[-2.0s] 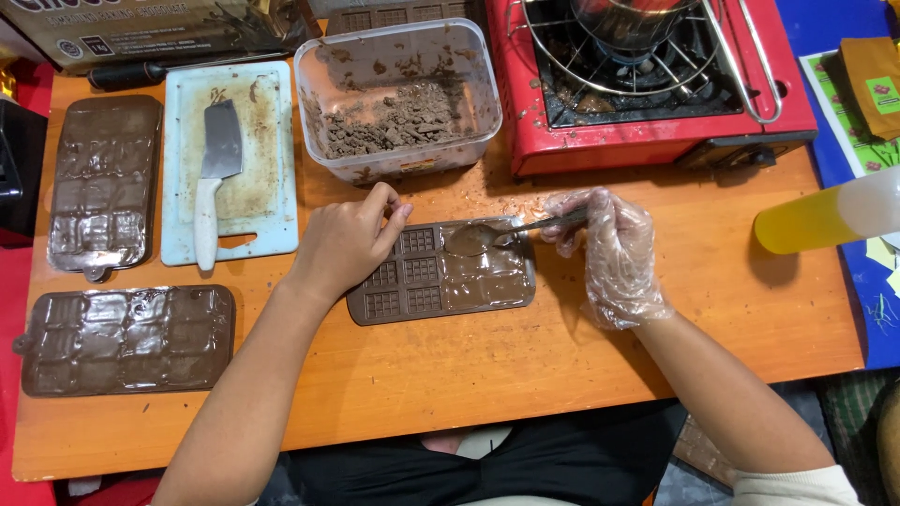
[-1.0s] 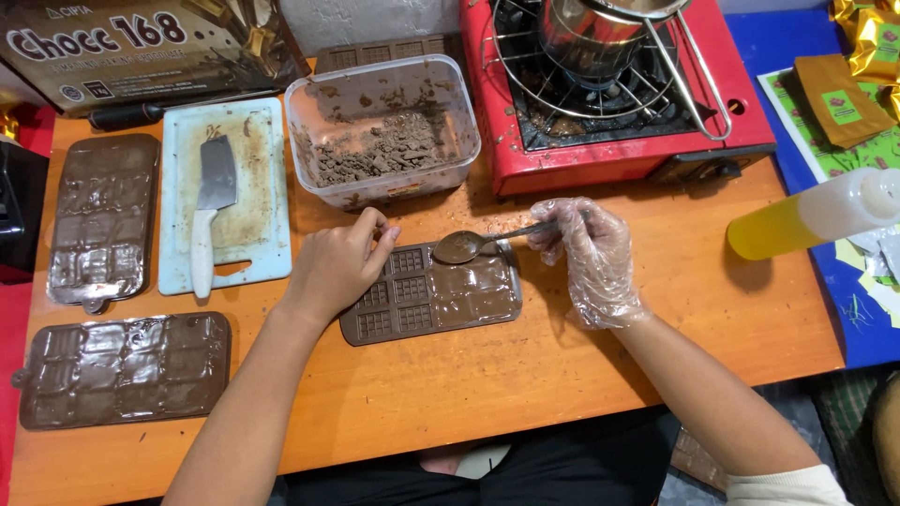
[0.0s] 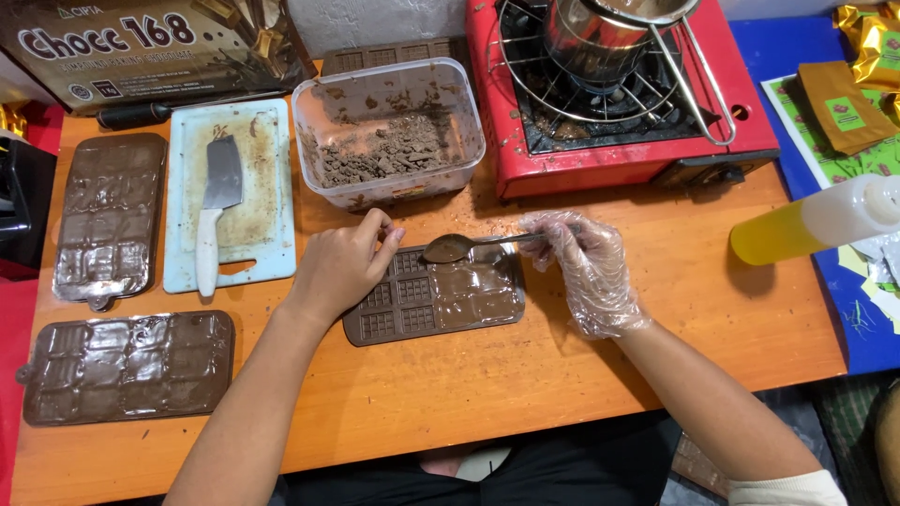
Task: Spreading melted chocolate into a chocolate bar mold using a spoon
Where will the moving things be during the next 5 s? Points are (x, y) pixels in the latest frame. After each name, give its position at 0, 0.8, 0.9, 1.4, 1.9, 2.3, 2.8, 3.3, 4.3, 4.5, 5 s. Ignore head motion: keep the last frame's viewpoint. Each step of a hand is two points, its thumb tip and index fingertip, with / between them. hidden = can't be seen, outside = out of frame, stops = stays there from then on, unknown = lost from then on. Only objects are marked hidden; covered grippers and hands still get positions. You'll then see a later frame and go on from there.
metal spoon: (487, 242) (483, 240) (483, 240) (496, 231) (501, 230) (510, 236) (515, 246) (505, 240) (484, 241) stops
right hand: (545, 216)/(531, 230) (541, 229)/(525, 239) (544, 228)/(528, 238) (563, 214)/(542, 228) (565, 214)/(546, 228) (583, 201)/(556, 222) (582, 188)/(565, 212) (585, 189)/(546, 217) (559, 211)/(526, 231) (548, 221)/(520, 236) (547, 228)/(523, 242)

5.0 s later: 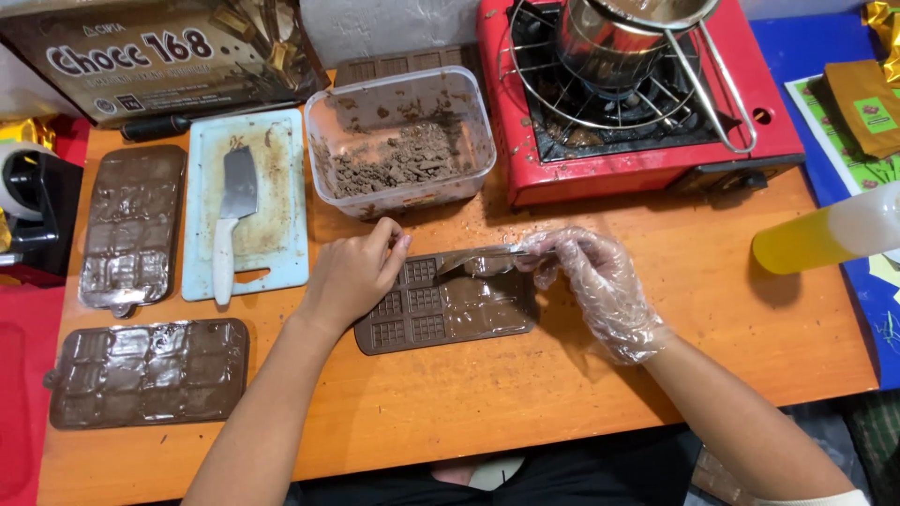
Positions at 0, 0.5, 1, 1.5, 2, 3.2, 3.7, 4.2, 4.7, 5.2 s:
metal spoon: (495, 252) (494, 254) (498, 254) (496, 258) (493, 255) (493, 252) (491, 251) (494, 251) (500, 247) (530, 247)
right hand: (558, 238)/(533, 252) (560, 236)/(534, 249) (565, 235)/(539, 251) (563, 237)/(535, 252) (565, 232)/(535, 248) (565, 228)/(538, 248) (558, 231)/(532, 247) (562, 231)/(536, 245) (580, 210)/(549, 232) (610, 191)/(582, 213)

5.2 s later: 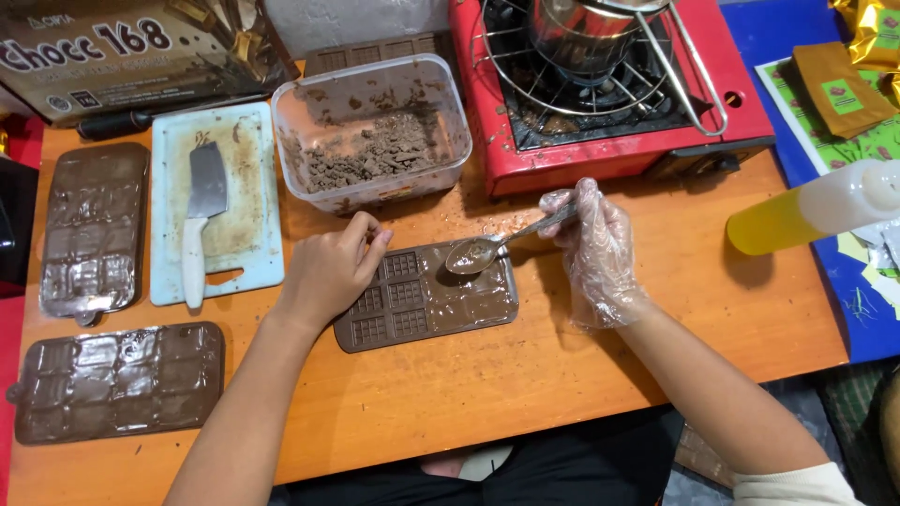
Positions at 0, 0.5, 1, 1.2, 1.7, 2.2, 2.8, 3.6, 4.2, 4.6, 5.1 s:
metal spoon: (510, 238) (530, 232) (575, 230) (573, 234) (560, 233) (549, 239) (558, 228) (553, 245) (557, 243) (555, 238) (550, 240)
right hand: (587, 180)/(561, 202) (619, 171)/(576, 197) (664, 164)/(613, 199) (652, 169)/(600, 212) (650, 179)/(599, 210) (648, 231)/(601, 239) (642, 194)/(599, 222) (627, 265)/(585, 253) (618, 249)/(586, 248) (621, 241)/(590, 243) (633, 252)/(594, 247)

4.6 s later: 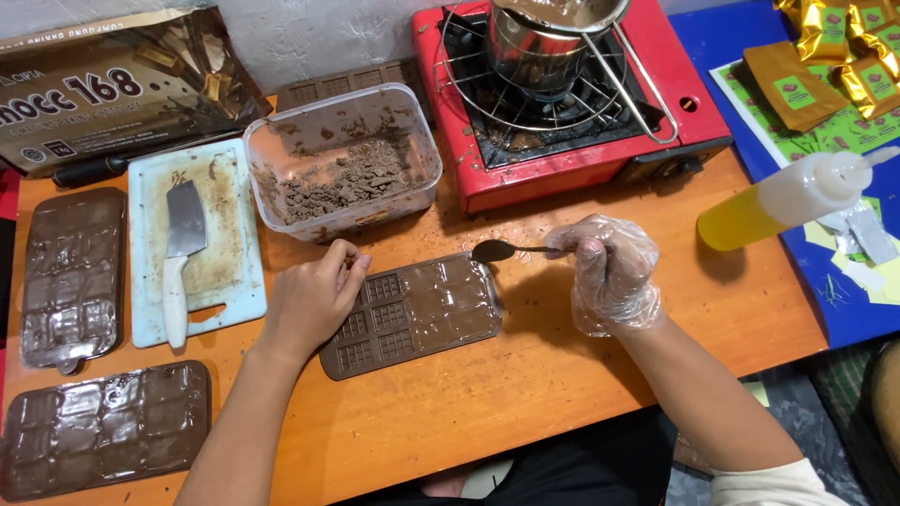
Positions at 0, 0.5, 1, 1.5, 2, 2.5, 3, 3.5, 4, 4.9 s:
metal spoon: (525, 249) (520, 252) (514, 255) (508, 256) (486, 267) (473, 272) (475, 267) (496, 267) (541, 269) (543, 274)
right hand: (585, 248)/(560, 251) (598, 257)/(564, 254) (588, 270)/(556, 260) (576, 269)/(543, 260) (571, 295)/(524, 277) (526, 308)/(495, 281) (546, 304)/(510, 280) (580, 202)/(539, 236) (603, 175)/(565, 222) (595, 181)/(560, 231)

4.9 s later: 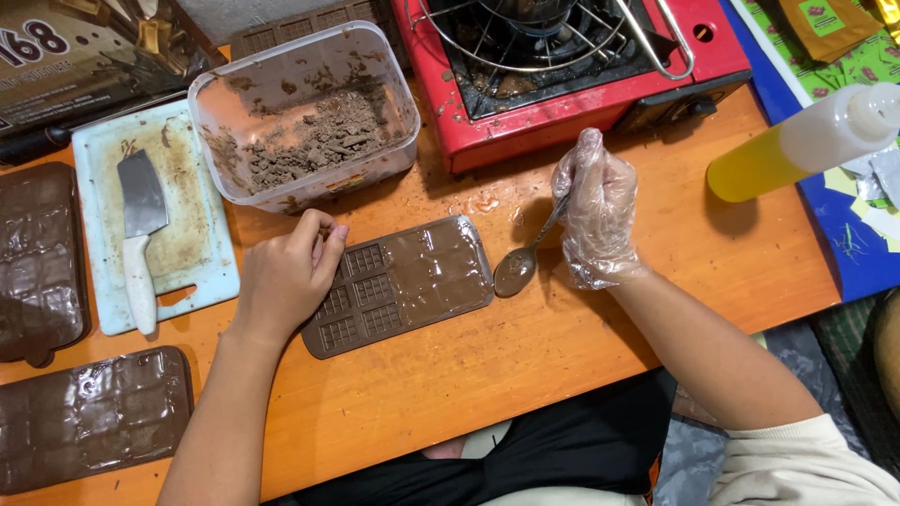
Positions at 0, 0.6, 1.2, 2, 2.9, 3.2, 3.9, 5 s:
metal spoon: (539, 239) (524, 241) (485, 223) (530, 225) (531, 245) (521, 258) (528, 261) (542, 261)
left hand: (346, 232)/(331, 242) (345, 230)/(331, 241) (345, 231)/(332, 242) (354, 256)/(337, 251) (341, 250)/(327, 250) stops
right hand: (596, 131)/(556, 190) (605, 142)/(550, 199) (566, 157)/(532, 197) (636, 148)/(569, 189) (612, 204)/(568, 233) (603, 217)/(563, 243) (599, 226)/(565, 251) (619, 185)/(586, 237)

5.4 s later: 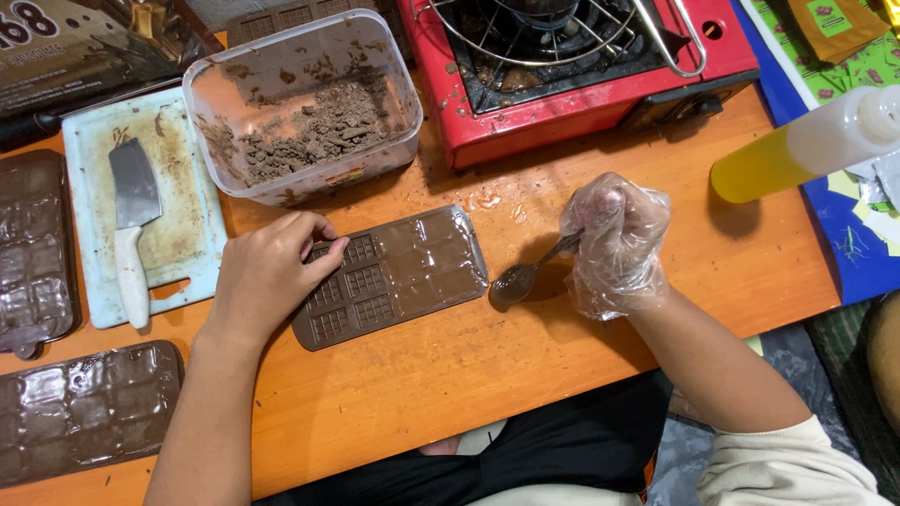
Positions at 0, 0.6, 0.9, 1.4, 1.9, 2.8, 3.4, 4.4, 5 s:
metal spoon: (541, 261) (541, 259) (541, 255) (536, 257) (523, 247) (523, 247) (522, 243) (513, 216) (505, 208)
right hand: (608, 184)/(577, 229) (619, 187)/(578, 222) (625, 190)/(584, 227) (630, 205)/(588, 229) (614, 207)/(577, 228) (617, 209)/(566, 231) (616, 244)/(568, 240) (582, 213)/(552, 213) (576, 207)/(547, 212)

